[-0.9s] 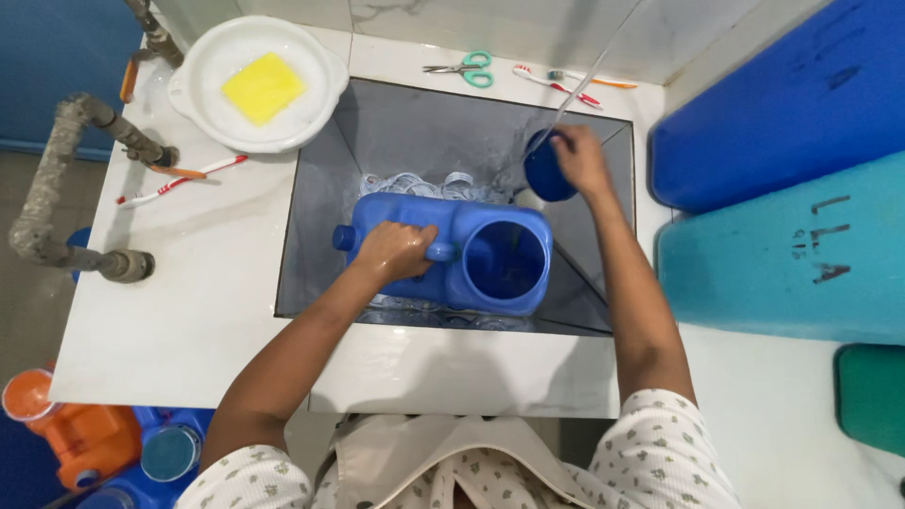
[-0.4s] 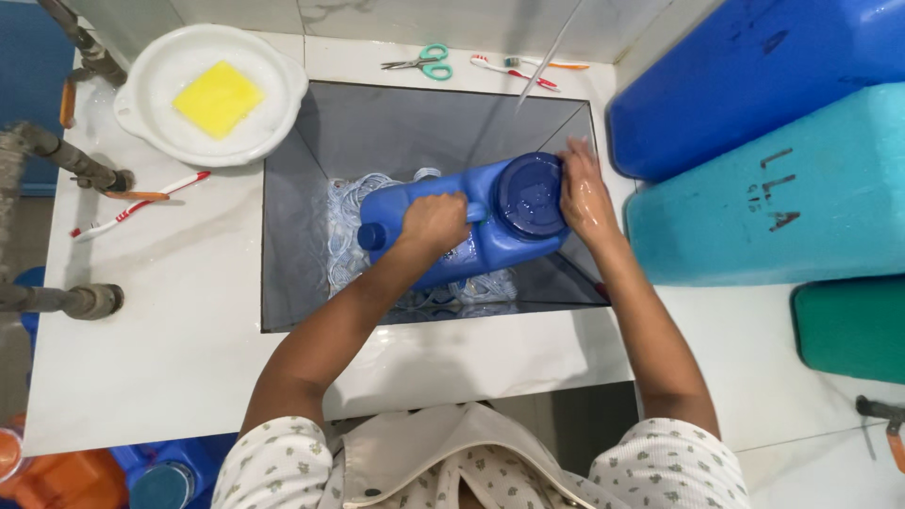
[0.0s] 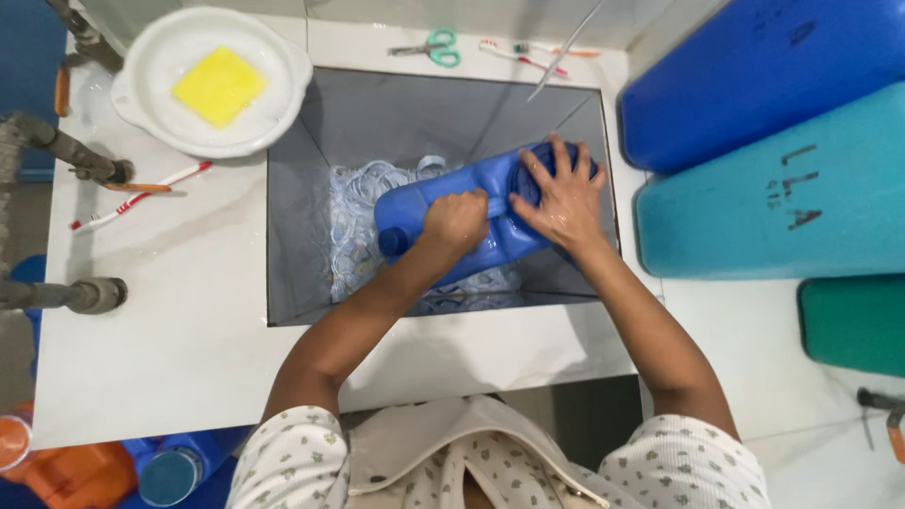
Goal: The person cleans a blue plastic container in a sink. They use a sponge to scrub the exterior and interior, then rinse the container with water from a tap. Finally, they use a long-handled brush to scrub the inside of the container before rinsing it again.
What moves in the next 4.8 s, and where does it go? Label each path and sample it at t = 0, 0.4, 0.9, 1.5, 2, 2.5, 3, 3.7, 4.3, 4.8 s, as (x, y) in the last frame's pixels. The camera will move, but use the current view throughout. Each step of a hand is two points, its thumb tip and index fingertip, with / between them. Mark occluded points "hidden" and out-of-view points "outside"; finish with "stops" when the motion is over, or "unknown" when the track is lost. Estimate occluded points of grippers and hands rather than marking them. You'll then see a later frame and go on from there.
blue plastic jerrycan: (474, 223) (482, 223) (466, 222) (467, 225) (476, 225) (480, 223) (453, 222) (468, 199) (475, 205) (433, 220)
round dark blue screw lid: (546, 177) (554, 195) (546, 172) (540, 191) (554, 193) (551, 201) (511, 169) (523, 118) (545, 147) (467, 149)
left hand: (479, 222)/(474, 210) (480, 219)/(478, 213) (469, 204)/(465, 200) (471, 209)/(466, 204) (477, 207)/(476, 203) (477, 216)/(478, 210) (449, 202)/(440, 195) (473, 140)/(465, 127) (507, 141)/(484, 137) (406, 193)/(402, 181)
right hand: (513, 204)/(523, 155) (536, 193)/(557, 177) (517, 181)/(535, 136) (526, 191)/(544, 176) (529, 201)/(543, 166) (519, 223)/(520, 173) (507, 104)/(511, 100) (517, 71)/(507, 81) (520, 77)/(510, 80) (517, 77)/(509, 92)

